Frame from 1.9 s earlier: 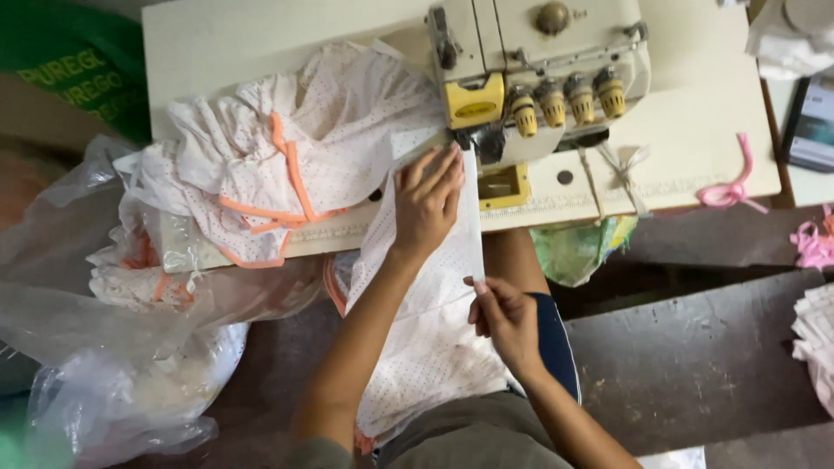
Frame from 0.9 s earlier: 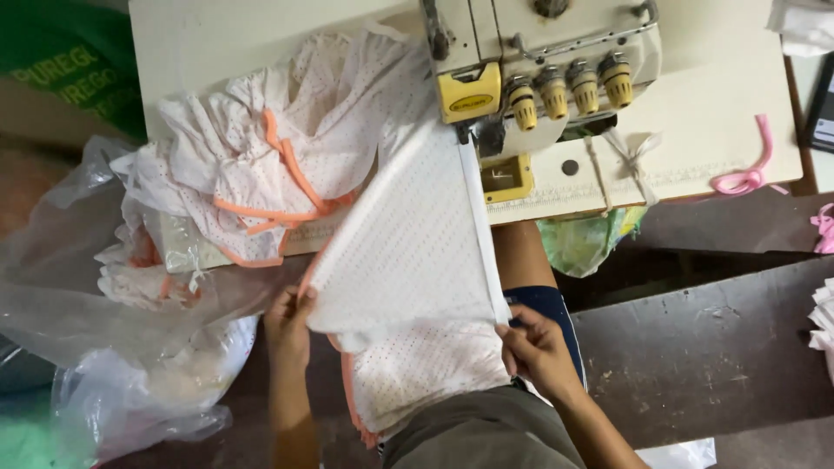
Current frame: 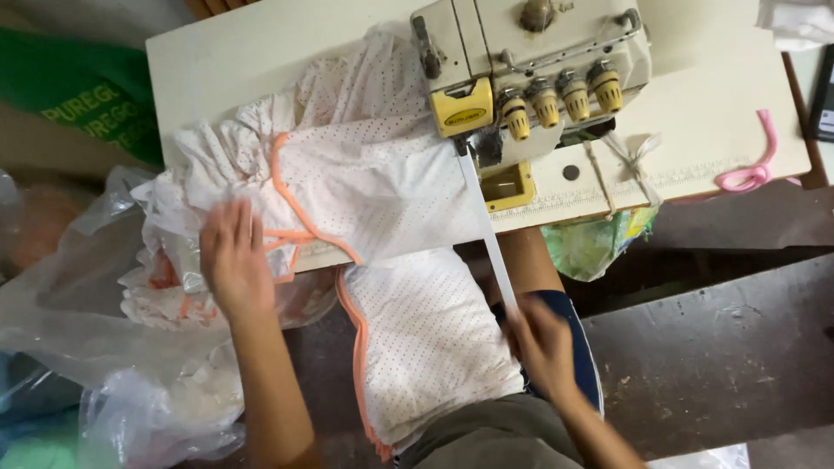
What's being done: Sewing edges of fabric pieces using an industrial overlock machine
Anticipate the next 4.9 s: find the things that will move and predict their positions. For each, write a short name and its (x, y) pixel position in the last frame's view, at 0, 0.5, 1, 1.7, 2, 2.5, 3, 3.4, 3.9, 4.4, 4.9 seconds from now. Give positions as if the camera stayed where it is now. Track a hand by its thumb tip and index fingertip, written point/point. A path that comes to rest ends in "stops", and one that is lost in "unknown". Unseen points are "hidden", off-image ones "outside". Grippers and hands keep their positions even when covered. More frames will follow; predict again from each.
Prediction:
white dotted fabric piece with orange trim: (371, 189) (385, 199) (389, 217) (345, 136) (319, 153) (292, 198) stops
white dotted fabric piece with orange trim: hidden hidden (408, 356) (408, 356) (408, 356) (419, 344) (433, 341) (389, 298) (414, 313) (419, 295) (421, 274)
white elastic strip: (489, 234) (477, 202) (474, 221) (473, 211) (535, 255) (520, 260) (503, 255) (503, 255) (468, 174) (475, 240) (476, 241)
left hand: (230, 228)/(226, 214) (379, 268)/(370, 270) (326, 266)/(326, 279) (335, 141)/(286, 119) (301, 177)/(262, 150) (438, 282)/(442, 293) (456, 258)/(458, 258) (359, 165)/(363, 160) (444, 190)/(450, 172) (438, 204)/(436, 187) (370, 301)/(362, 300)
right hand: (503, 309)/(501, 322) (486, 251)/(483, 257) (489, 278)/(480, 268) (491, 270)/(483, 277) (595, 387)/(593, 385) (612, 289)/(586, 297) (494, 309)/(507, 290) (466, 371)/(490, 377) (492, 186)/(481, 188) (493, 325)/(481, 324) (491, 341)/(486, 347)

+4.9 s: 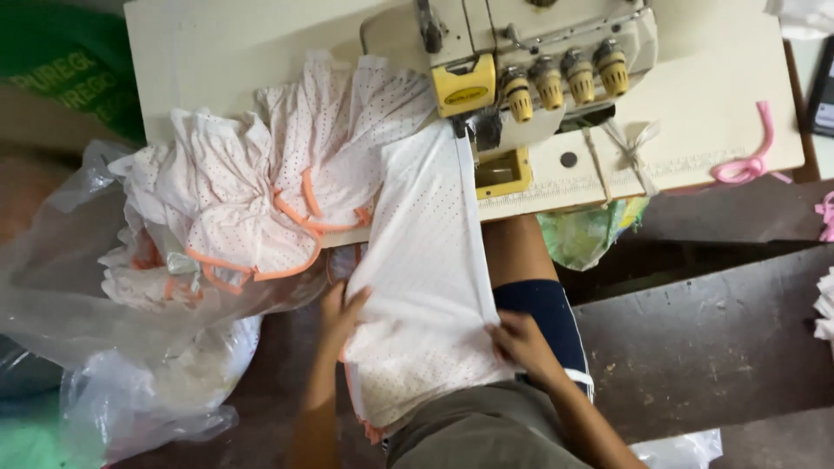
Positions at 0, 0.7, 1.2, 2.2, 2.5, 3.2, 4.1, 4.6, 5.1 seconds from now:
white dotted fabric piece with orange trim: (420, 261) (387, 210) (384, 200) (388, 215) (362, 183) (268, 109) (218, 169) stops
white dotted fabric piece with orange trim: hidden hidden hidden (411, 347) (411, 347) (411, 347) (430, 333) (353, 287) (396, 311)
white elastic strip: (477, 228) (475, 198) (486, 230) (474, 210) (466, 174) (535, 262) (498, 215) (504, 217) (476, 180)
left hand: (367, 287)/(358, 287) (284, 217)/(277, 220) (271, 227)/(262, 229) (310, 254)/(307, 274) (280, 201)/(280, 216) (258, 169)/(207, 158) (430, 228)/(434, 227) (283, 172)/(290, 166) (433, 164)/(435, 158)
right hand: (490, 328)/(484, 334) (481, 245)/(477, 229) (503, 308)/(495, 323) (491, 271)/(489, 257) (473, 202)/(474, 191) (595, 387)/(593, 400) (520, 309)/(522, 298) (445, 370)/(464, 376) (473, 186)/(477, 182)

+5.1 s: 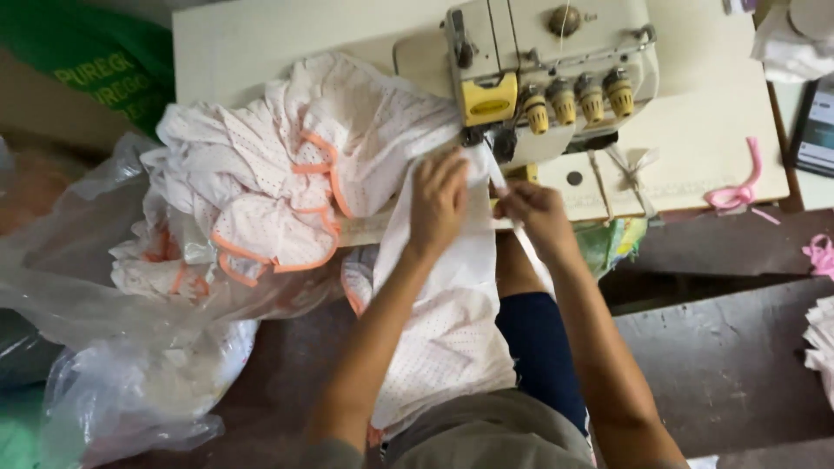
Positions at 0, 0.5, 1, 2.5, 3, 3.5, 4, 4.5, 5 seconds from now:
white dotted fabric piece with orange trim: (437, 293) (452, 274) (438, 255) (430, 182) (427, 208) (433, 182) (433, 225) (426, 159) (377, 116)
white elastic strip: (502, 189) (493, 229) (485, 217) (520, 199) (510, 186) (489, 212) (494, 224) (494, 178) (511, 241)
left hand: (464, 171)/(466, 166) (471, 174)/(473, 155) (397, 266)/(382, 267) (382, 270)/(385, 258) (385, 268)/(373, 264) (378, 257)/(373, 257) (347, 269)/(349, 282) (318, 190)/(318, 203) (390, 165)/(370, 155)
right hand: (499, 195)/(501, 192) (503, 304)/(490, 300) (489, 287)/(486, 286) (521, 249)/(525, 236) (505, 221)/(507, 221) (492, 280)/(495, 278) (500, 299)/(494, 296) (494, 202)/(489, 199) (535, 333)/(534, 339)

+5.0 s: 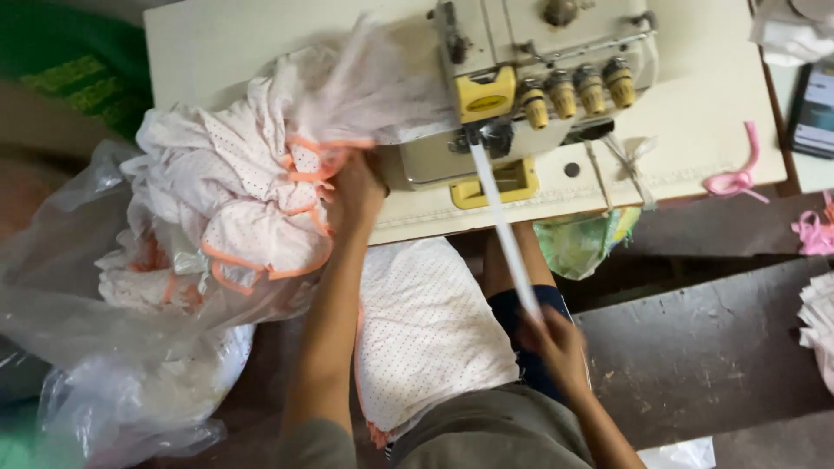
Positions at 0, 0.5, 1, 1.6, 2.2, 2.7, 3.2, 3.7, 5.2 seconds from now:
white dotted fabric piece with orange trim: (430, 332) (430, 332) (442, 313) (426, 315) (432, 298) (459, 277) (436, 252) (432, 228) (443, 228)
white elastic strip: (503, 232) (530, 222) (538, 226) (538, 226) (497, 183) (496, 202) (478, 209) (506, 211) (509, 216)
left hand: (377, 159)/(356, 150) (409, 256)/(413, 257) (454, 253)/(453, 257) (399, 228)/(405, 228) (451, 161)/(457, 151) (466, 163)/(468, 141) (393, 265)/(383, 255) (325, 277)/(319, 280) (349, 301)/(343, 326)
right hand: (531, 322)/(530, 328) (637, 347)/(624, 370) (648, 336)/(656, 324) (463, 345)/(481, 327) (495, 200)/(502, 181) (491, 280)/(478, 279) (469, 296)/(470, 300) (510, 308)/(499, 300) (493, 302)/(500, 326)

